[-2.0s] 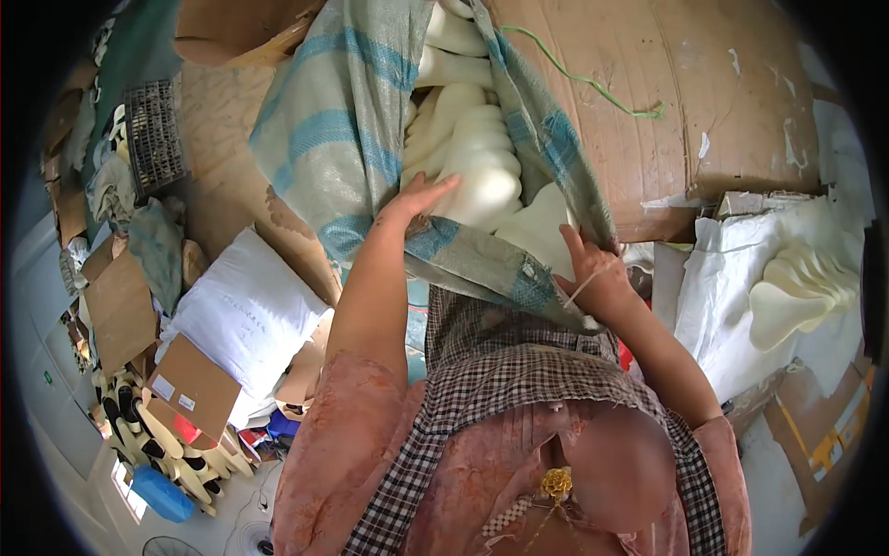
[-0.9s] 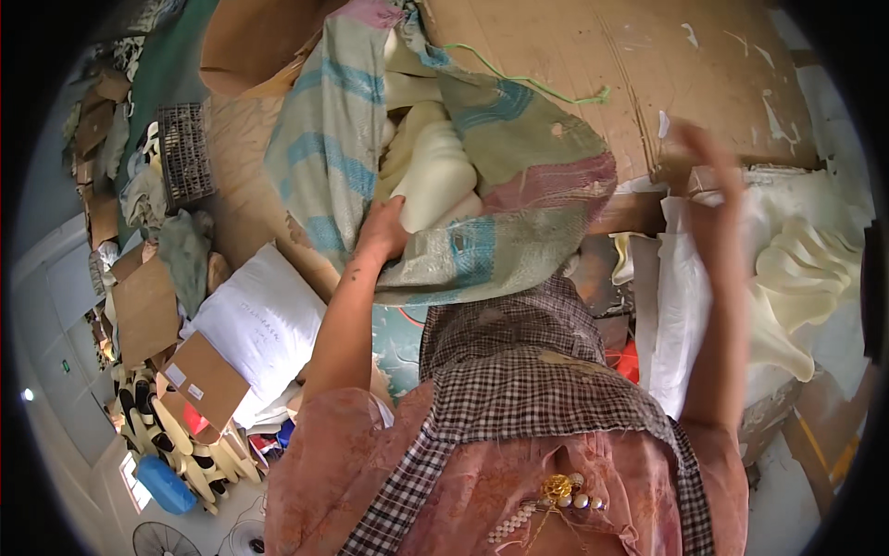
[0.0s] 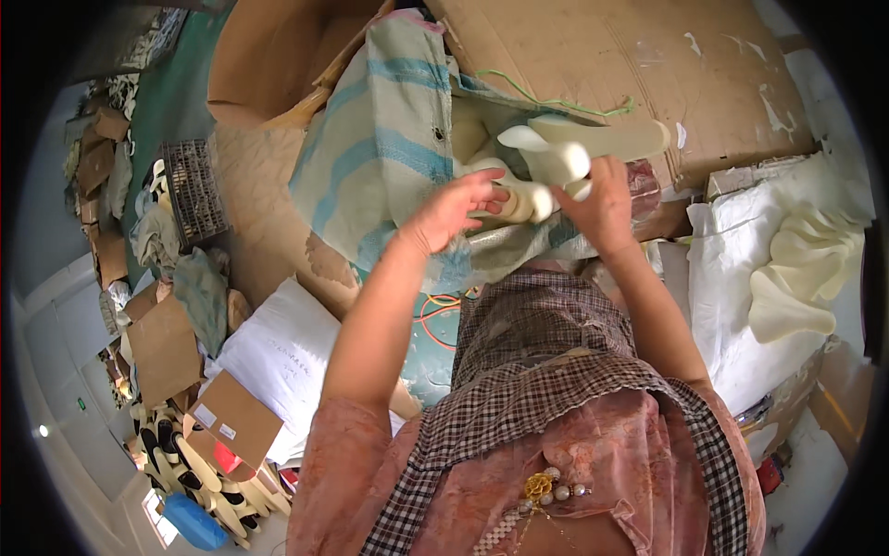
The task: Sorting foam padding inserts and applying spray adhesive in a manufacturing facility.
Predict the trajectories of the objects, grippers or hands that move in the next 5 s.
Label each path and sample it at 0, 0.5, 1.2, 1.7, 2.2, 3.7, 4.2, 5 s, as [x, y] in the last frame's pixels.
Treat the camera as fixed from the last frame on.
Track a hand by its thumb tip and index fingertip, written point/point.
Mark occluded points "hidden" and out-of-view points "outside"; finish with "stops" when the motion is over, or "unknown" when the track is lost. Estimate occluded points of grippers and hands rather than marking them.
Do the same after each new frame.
blue-striped woven sack: [396, 174] [396, 174] [396, 174] [396, 174] [396, 174] [436, 206] [475, 186] [428, 184]
stack of cream foam saddle pads: [549, 167] [581, 140] [785, 135] [859, 367] [823, 281] stops
single foam saddle pad: hidden hidden hidden hidden hidden hidden [553, 280] [767, 257]
left hand: [491, 185]/[503, 177] [549, 176]/[530, 139] unknown
right hand: [561, 188]/[587, 170] [619, 133]/[632, 151] unknown

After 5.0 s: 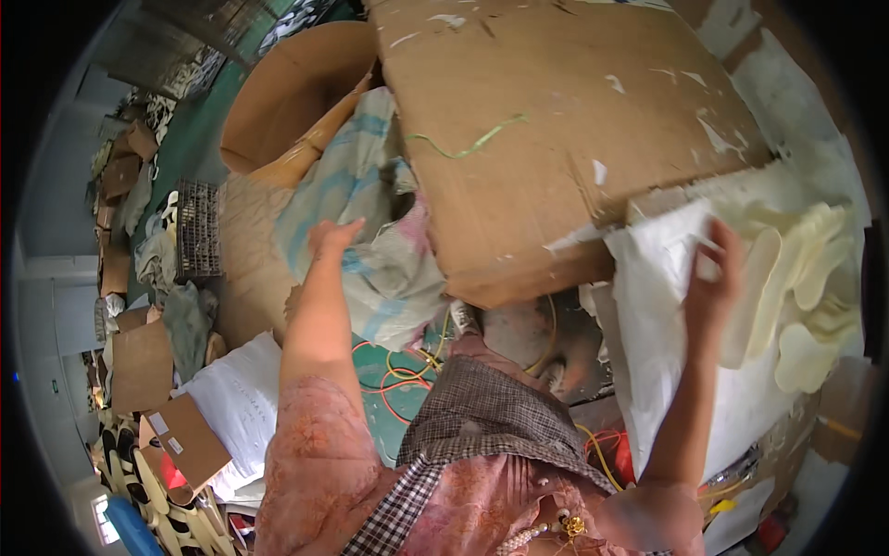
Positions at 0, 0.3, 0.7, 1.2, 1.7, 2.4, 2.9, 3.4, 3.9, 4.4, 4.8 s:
blue-striped woven sack: [364, 229] [347, 216] [286, 245] [319, 213] [332, 181] [348, 256] [348, 256] [299, 252] [287, 236] [296, 258] [293, 270]
large stack of white foam saddle pads: hidden hidden [355, 147] [355, 147] [355, 147] [363, 159] [336, 166] [345, 168] [344, 157] [349, 189] [330, 176]
left hand: [366, 221]/[331, 222] [297, 212]/[306, 210] [195, 278]/[206, 265] [256, 233]/[255, 241] [385, 150]/[383, 152] [367, 157]/[362, 153] [342, 172]/[345, 176] [300, 157]/[297, 148] [319, 171]/[323, 161] [310, 175]/[322, 165] [309, 196]/[304, 183]
right hand: [694, 248]/[709, 224] [407, 187]/[417, 166] [438, 205]/[429, 202] [385, 213]/[374, 191] [375, 261]/[385, 227] [405, 279]/[416, 271] [375, 271]/[374, 263] [387, 267]/[400, 265] [380, 245]/[385, 249] [418, 275]/[424, 273] [405, 240]/[407, 241]

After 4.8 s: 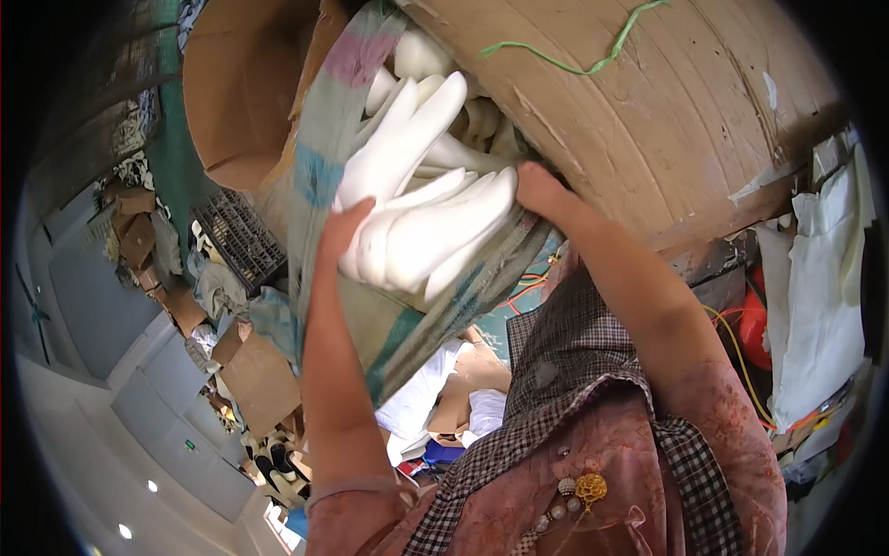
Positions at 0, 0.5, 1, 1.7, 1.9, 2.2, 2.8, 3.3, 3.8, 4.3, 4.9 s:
blue-striped woven sack: [403, 292] [444, 308] [448, 262] [435, 251] [457, 238] [410, 245] [400, 318] [483, 364] [502, 320] [499, 305] [527, 248]
large stack of white foam saddle pads: [417, 202] [405, 235] [386, 204] [385, 188] [408, 177] [401, 186] [375, 231] [420, 245] [464, 221] [460, 214] [434, 216]
left hand: [375, 202]/[351, 179] [354, 267]/[333, 254] [337, 233]/[323, 220] [321, 220]/[313, 207] [344, 214]/[337, 204] [335, 212]/[331, 203] [304, 250]/[298, 239] [359, 257]/[333, 250] [416, 236]/[381, 230] [407, 237]/[375, 231] [388, 245]/[366, 239]
right hand: [517, 181]/[516, 178] [553, 217]/[557, 211] [515, 185]/[520, 189] [514, 206]/[502, 200] [532, 190]/[526, 177] [550, 171]/[532, 160] [471, 377]/[465, 365] [600, 472]/[591, 459] [651, 329]/[651, 317] [582, 265]/[596, 252] [551, 228]/[556, 192]

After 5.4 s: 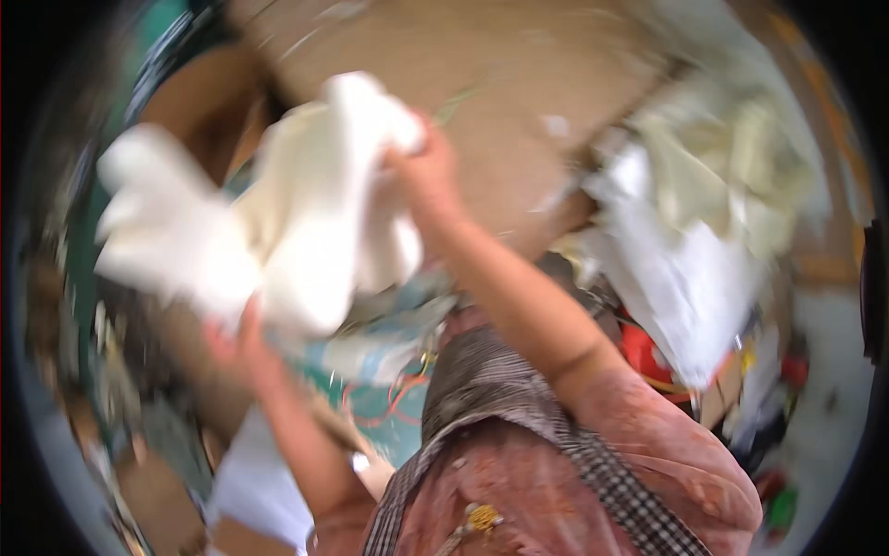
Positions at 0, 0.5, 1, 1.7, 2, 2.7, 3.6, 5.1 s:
metal adhesive spray gun: hidden hidden [745, 323] [745, 323] [745, 323] [742, 315] [824, 336] [819, 311]
large stack of white foam saddle pads: [285, 215] [835, 271] [767, 243] [807, 304] [807, 304] [807, 304] hidden hidden
few nested white foam pads: hidden hidden hidden [825, 238] [840, 291] [824, 277] [768, 167] [688, 164]
smudged foam saddle pads: hidden hidden hidden [838, 332] [776, 271] stops
left hand: [248, 303]/[225, 304] [782, 315]/[785, 281] [749, 257]/[749, 231] [783, 188]/[776, 168] [789, 240]/[785, 220] [769, 216]/[760, 196] [706, 151]/[704, 119] [641, 178]/[647, 171]

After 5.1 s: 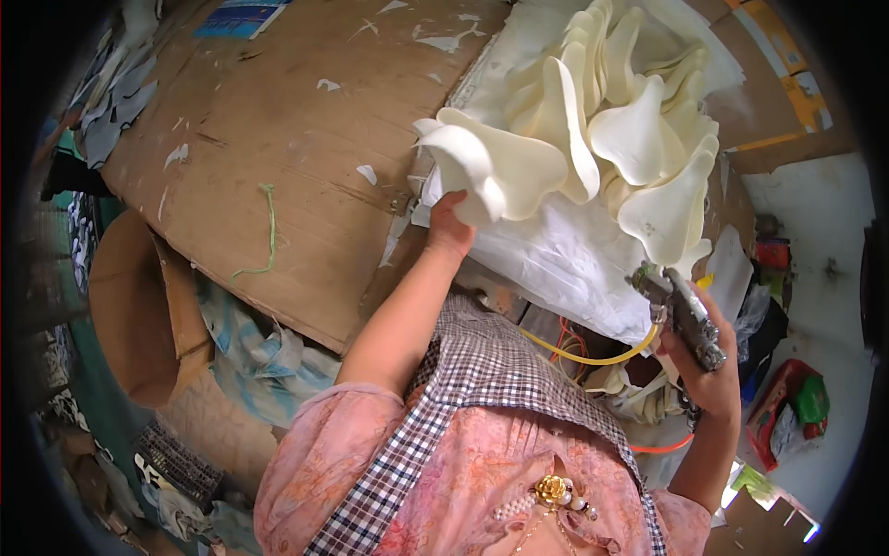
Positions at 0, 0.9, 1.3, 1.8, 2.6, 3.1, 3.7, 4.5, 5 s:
metal adhesive spray gun: [681, 313] [658, 298] [688, 353] [789, 354] [744, 414] [733, 436] [755, 440] [752, 435] [721, 416]
few nested white foam pads: [479, 167] [118, 283] hidden hidden hidden hidden hidden hidden hidden
bunch of nested foam saddle pads: [632, 139] [632, 139] [632, 139] [632, 139] [634, 123] [629, 139] [665, 195] [730, 206] [702, 256]
left hand: [460, 192]/[469, 177] [453, 145]/[452, 137] [540, 172]/[533, 157] [510, 175]/[507, 164] [602, 115]/[595, 104] [594, 123]/[595, 93] [630, 217]/[635, 197] [687, 185]/[690, 177] [680, 246]/[675, 242]
right hand: [669, 336]/[676, 290] [625, 317]/[640, 271] [648, 376]/[670, 333] [751, 363]/[751, 341] [710, 434]/[734, 403] [700, 450]/[723, 425] [734, 458]/[746, 428] [734, 446]/[742, 426] [705, 429]/[705, 406]

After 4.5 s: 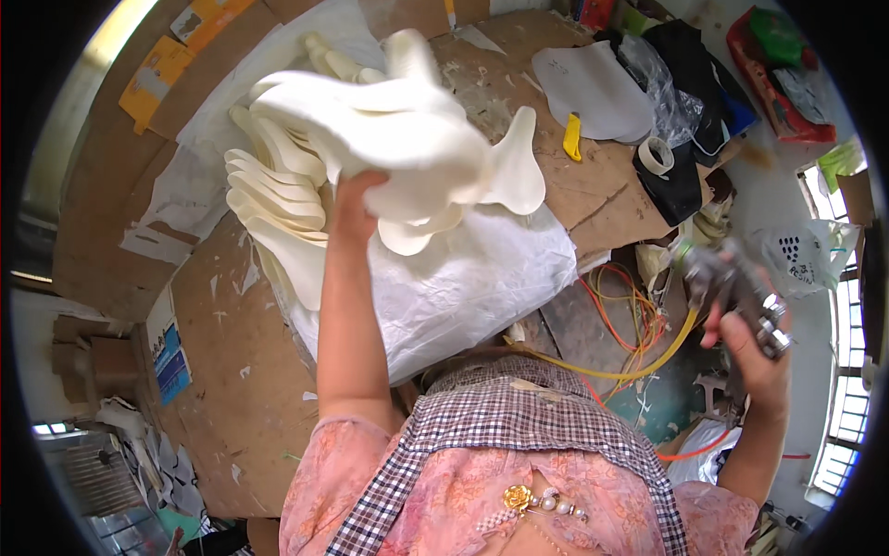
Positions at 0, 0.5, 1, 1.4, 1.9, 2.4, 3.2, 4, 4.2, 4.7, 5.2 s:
metal adhesive spray gun: [732, 292] [689, 278] [528, 240] [458, 270] [370, 340] [465, 343] [648, 309] [425, 283] [442, 307] [441, 225] [354, 280]
bunch of nested foam saddle pads: [389, 139] [525, 132] [203, 385] outside outside [234, 547] hidden hidden hidden hidden hidden
small bunch of cream foam pads: hidden hidden hidden [400, 209] [400, 209] [400, 209] [391, 194] [279, 349] [301, 274] [304, 244] [225, 522]
left hand: [378, 171]/[382, 151] [506, 152]/[505, 151] [269, 352]/[261, 332] outside outside [325, 277]/[308, 273] [382, 221]/[386, 222] [282, 380]/[273, 370] [294, 297]/[283, 286] [316, 269]/[295, 271] [264, 539]/[266, 540]
right hand: [726, 321]/[728, 259] [693, 303]/[680, 261] [546, 259]/[516, 225] [468, 287]/[451, 268] [381, 366]/[359, 330] [464, 388]/[461, 315] [649, 348]/[653, 268] [429, 324]/[419, 266] [442, 341]/[432, 289] [448, 252]/[434, 218] [367, 301]/[351, 281]

